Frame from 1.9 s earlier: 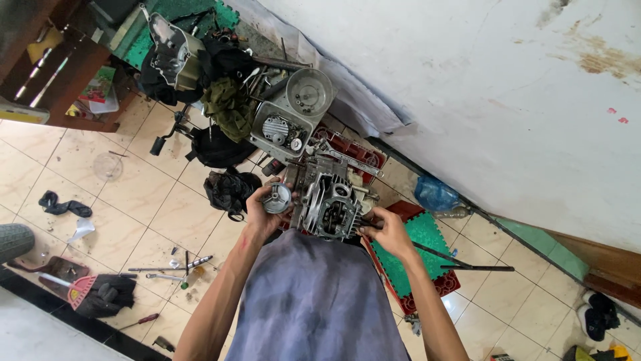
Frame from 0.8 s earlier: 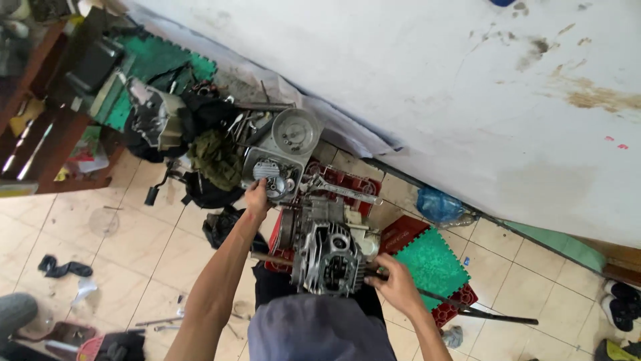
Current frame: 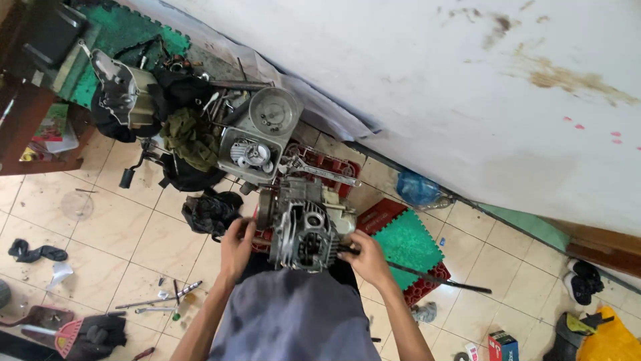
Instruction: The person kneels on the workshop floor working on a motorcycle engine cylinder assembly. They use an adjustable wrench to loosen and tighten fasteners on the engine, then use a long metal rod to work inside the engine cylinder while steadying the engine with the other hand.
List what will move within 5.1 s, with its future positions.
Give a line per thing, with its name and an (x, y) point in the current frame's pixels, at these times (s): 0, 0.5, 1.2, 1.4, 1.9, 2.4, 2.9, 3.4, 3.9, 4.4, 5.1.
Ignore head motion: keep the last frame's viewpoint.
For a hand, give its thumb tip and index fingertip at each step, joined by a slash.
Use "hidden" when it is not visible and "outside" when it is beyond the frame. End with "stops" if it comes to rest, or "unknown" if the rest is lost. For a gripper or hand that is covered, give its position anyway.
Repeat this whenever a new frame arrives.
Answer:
black T-handle socket wrench: (421, 274) (416, 267) (425, 279) (408, 267) (427, 250) (345, 195) (345, 198) (337, 206) (338, 204) (335, 198) (335, 205)
left hand: (253, 226)/(254, 222) (281, 246)/(279, 238) stops
right hand: (338, 257)/(343, 243) (343, 261)/(347, 251) (356, 256)/(357, 247) (350, 257)/(351, 250) (414, 249)/(416, 252) (335, 198)/(342, 196) (334, 200)/(340, 194) (336, 227)/(331, 202) (346, 225)/(338, 206) (335, 217)/(331, 206) (344, 225)/(342, 214)

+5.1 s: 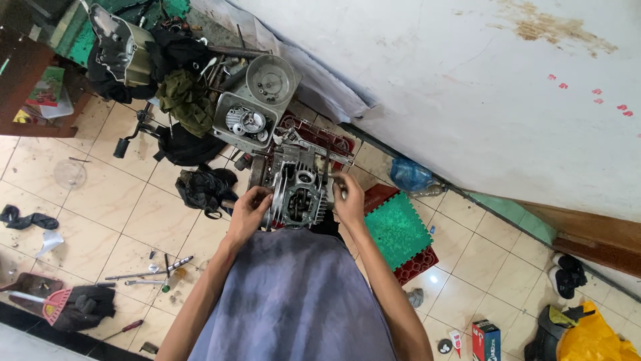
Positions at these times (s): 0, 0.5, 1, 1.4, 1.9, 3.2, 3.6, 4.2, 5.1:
long steel bolt: hidden (326, 206) (346, 210) (350, 189) (297, 166) (270, 88) (273, 82) stops
thin gray gasket: hidden hidden hidden hidden hidden hidden (248, 130) (241, 138) (278, 117)
left hand: (271, 197)/(272, 195) (270, 204)/(270, 199) (271, 203)/(272, 198) (270, 198)/(270, 190) (275, 174)/(279, 168) (259, 103)/(260, 96) (255, 130)/(244, 129) (245, 133)/(246, 136) (260, 128)/(260, 118)
right hand: (335, 185)/(334, 173) (327, 213)/(328, 204) (365, 213)/(362, 208) (371, 202)/(370, 194) (324, 165)/(325, 151) unknown

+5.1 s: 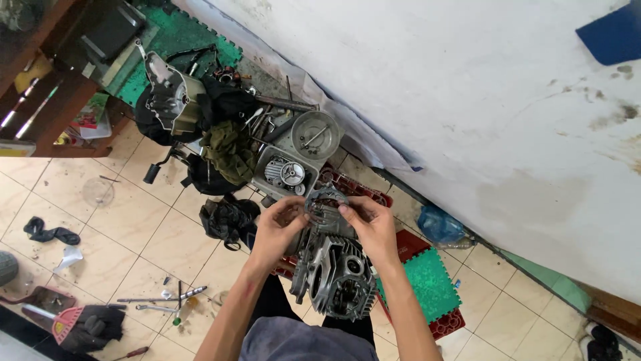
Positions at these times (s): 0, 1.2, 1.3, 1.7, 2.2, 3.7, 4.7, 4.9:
thin gray gasket: (325, 204) (353, 173) (361, 183) hidden hidden hidden hidden hidden
finned engine cylinder head: (344, 280) (344, 280) (344, 280) (344, 280) (336, 278) (336, 274) (337, 268) (339, 282)
left hand: (306, 215)/(306, 202) (289, 244)/(291, 241) (287, 251)/(290, 247) (317, 280)/(313, 269) (319, 283)/(311, 274) (320, 290)/(311, 273) (324, 297)/(315, 274) (325, 298)/(315, 276)
right hand: (341, 208)/(342, 202) (350, 174)/(351, 174) (360, 186)/(359, 186) (360, 295)/(368, 283) (344, 282)/(346, 271) (353, 300)/(364, 270) (370, 259)/(362, 256) (375, 263)/(369, 261)

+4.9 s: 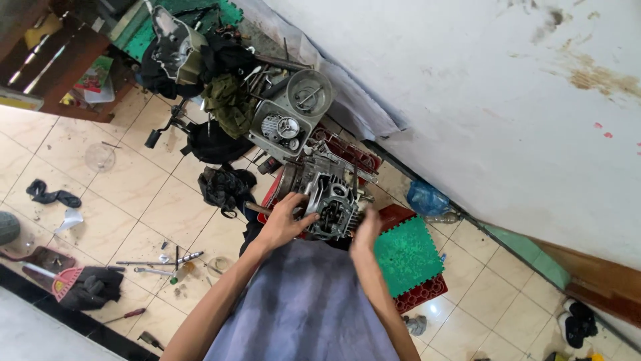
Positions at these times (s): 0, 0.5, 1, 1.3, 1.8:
finned engine cylinder head: (332, 209) (344, 205) (344, 196) (341, 199) (340, 207)
left hand: (317, 216)/(309, 199) (326, 217)/(315, 198) (324, 203)/(317, 182) (316, 207)/(314, 185) (292, 193)/(288, 191)
right hand: (367, 206)/(362, 207) (381, 208)/(374, 205) (386, 205)/(374, 203) (379, 201)/(374, 200) (376, 202)/(373, 204)

